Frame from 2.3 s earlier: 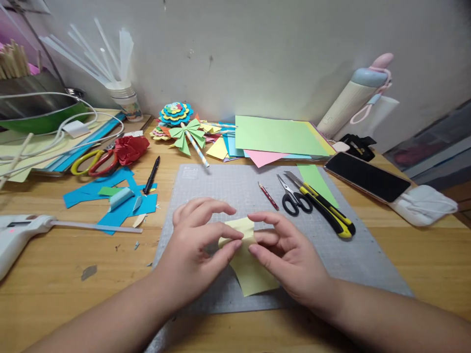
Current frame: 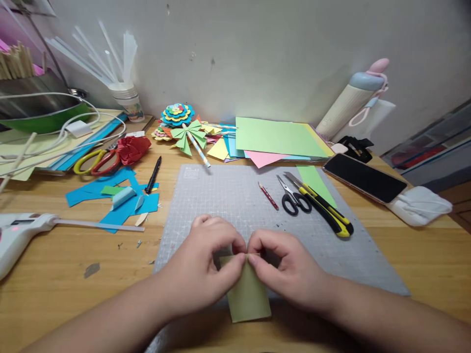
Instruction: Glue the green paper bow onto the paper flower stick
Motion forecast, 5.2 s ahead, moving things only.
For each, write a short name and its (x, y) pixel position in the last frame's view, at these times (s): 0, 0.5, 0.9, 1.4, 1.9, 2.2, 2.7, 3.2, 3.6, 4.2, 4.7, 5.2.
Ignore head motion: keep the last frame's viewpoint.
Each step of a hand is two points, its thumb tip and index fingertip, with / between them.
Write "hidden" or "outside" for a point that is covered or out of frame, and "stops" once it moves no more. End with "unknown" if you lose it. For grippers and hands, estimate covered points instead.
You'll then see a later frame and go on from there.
small pale yellow paper square: (245, 277) (258, 267) (246, 244) (223, 217) (225, 236) (226, 236) (227, 237) (226, 236) (218, 234) (224, 236) (233, 224) (237, 228)
pale yellow rectangular paper piece: (248, 297) (257, 287) (253, 222) (258, 221) (256, 232) (255, 233) (257, 234) (262, 238) (261, 237) (322, 171) stops
left hand: (238, 255)/(241, 262) (221, 247)/(222, 256) (239, 235)/(232, 249) (212, 223)/(221, 234) (223, 234)/(224, 239) (221, 235)/(229, 228) (222, 236)/(229, 228) (221, 237)/(227, 213) (220, 241)/(210, 229) (217, 221)/(223, 214) (220, 208)/(218, 206) (225, 230)/(246, 221)
right hand: (250, 257)/(260, 269) (266, 244)/(277, 258) (263, 228)/(261, 220) (264, 212)/(264, 202) (267, 217)/(264, 214) (269, 218)/(263, 214) (271, 218)/(266, 214) (277, 227)/(268, 218) (279, 224)/(270, 223) (339, 175)/(342, 172) (238, 224)/(245, 232) (244, 216)/(248, 227)

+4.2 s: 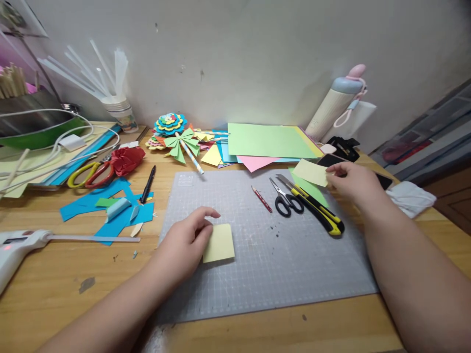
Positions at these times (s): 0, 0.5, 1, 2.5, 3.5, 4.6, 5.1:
small pale yellow paper square: (219, 242) (226, 230) (231, 233) (240, 229) (232, 224) (230, 219) (235, 233)
left hand: (211, 227)/(218, 220) (213, 215)/(212, 213) (219, 237)/(239, 227) (219, 239)/(226, 242) (210, 225)/(224, 217) (221, 232)/(216, 237) (230, 237)/(224, 230)
right hand: (328, 176)/(331, 173) (231, 230)/(239, 237) (236, 222)/(242, 232) (242, 210)/(241, 218) (239, 215)/(232, 217) (249, 218)/(243, 207) (236, 238)/(238, 220)

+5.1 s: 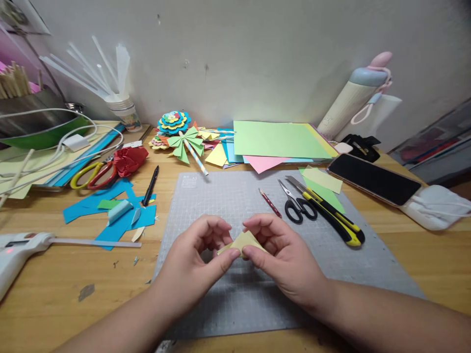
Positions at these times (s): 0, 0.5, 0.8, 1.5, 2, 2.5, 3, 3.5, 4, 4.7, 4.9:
small pale yellow paper square: (243, 244) (244, 244) (241, 249) (244, 249) (245, 249) (247, 249) (242, 250) (242, 251) (244, 255) (243, 247) (242, 246)
left hand: (237, 248)/(230, 240) (242, 253)/(232, 261) (237, 244)/(232, 260) (237, 247)/(233, 260) (238, 247)/(234, 263) (237, 250)/(234, 260) (237, 249)/(230, 264) stops
right hand: (244, 250)/(246, 230) (241, 247)/(240, 252) (236, 252)/(240, 260) (238, 251)/(248, 257) (238, 250)/(248, 258) (240, 250)/(249, 257) (243, 242)/(250, 253) (252, 238)/(259, 243) (260, 225)/(263, 240) (243, 242)/(249, 254) (243, 241)/(250, 255)

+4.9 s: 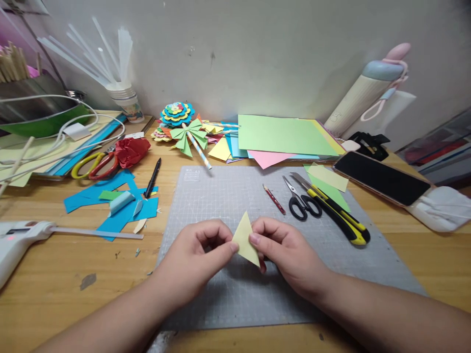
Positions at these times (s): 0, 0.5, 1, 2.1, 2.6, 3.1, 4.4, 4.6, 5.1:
small pale yellow paper square: (246, 240) (238, 231) (233, 224) (249, 235) (248, 250) (244, 252) (243, 258) (246, 254) (248, 252)
left hand: (240, 246)/(232, 257) (233, 234)/(223, 247) (229, 229)/(218, 242) (238, 235)/(233, 245) (242, 239)/(236, 253) (237, 236)/(233, 251) (223, 227)/(204, 237) (213, 215)/(208, 219) (240, 248)/(236, 254)
right hand: (247, 235)/(254, 249) (243, 240)/(254, 254) (244, 241)/(253, 253) (240, 244)/(244, 251) (243, 242)/(252, 255) (241, 243)/(245, 260) (242, 249)/(250, 264) (244, 241)/(252, 257) (256, 229)/(246, 241)

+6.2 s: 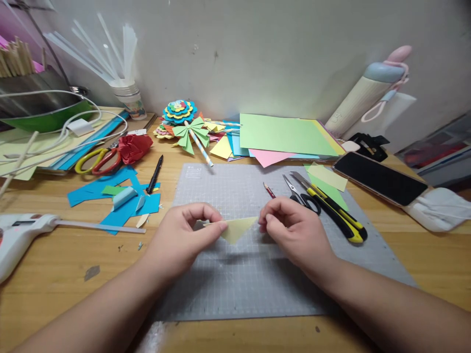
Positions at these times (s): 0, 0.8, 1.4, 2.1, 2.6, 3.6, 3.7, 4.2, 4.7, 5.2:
small pale yellow paper square: (238, 228) (243, 260) (238, 234) (237, 245) (244, 233) (241, 237) (238, 236) (236, 237) stops
left hand: (229, 225)/(220, 232) (229, 252)/(229, 259) (237, 222)/(230, 247) (241, 230)/(233, 239) (240, 237)/(243, 211) (244, 237)/(227, 237) (244, 237)/(228, 237) (244, 236)/(234, 228) (244, 238)/(238, 244) (243, 238)/(236, 244)
right hand: (266, 219)/(267, 225) (249, 254)/(256, 264) (256, 248)/(249, 253) (241, 240)/(247, 252) (245, 232)/(258, 245) (247, 234)/(239, 252) (242, 241)/(238, 254) (240, 242)/(241, 255) stops

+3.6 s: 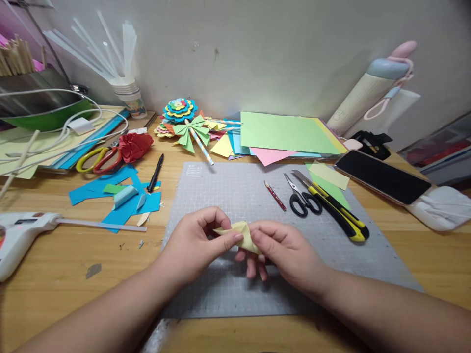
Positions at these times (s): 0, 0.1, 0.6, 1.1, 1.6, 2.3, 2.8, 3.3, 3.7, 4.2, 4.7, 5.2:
small pale yellow paper square: (241, 235) (239, 235) (237, 236) (238, 238) (238, 239) (247, 246) (248, 236) (249, 244) (249, 243) (245, 232) (242, 256) (224, 227)
left hand: (245, 236)/(228, 236) (244, 236)/(229, 236) (244, 235)/(235, 227) (245, 236)/(239, 243) (244, 236)/(237, 243) (241, 241)/(234, 249) (242, 236)/(233, 245) (242, 241)/(234, 250) (244, 244)/(233, 253) (241, 235)/(230, 242) (247, 239)/(231, 257) (223, 211)/(211, 230)
right hand: (247, 232)/(240, 251) (242, 240)/(239, 252) (240, 240)/(242, 253) (239, 241)/(242, 254) (240, 242)/(242, 257) (245, 235)/(251, 240) (250, 231)/(260, 252) (247, 238)/(255, 241) (260, 225)/(265, 234) (252, 222)/(253, 235) (239, 250)/(256, 262) (256, 235)/(262, 246)

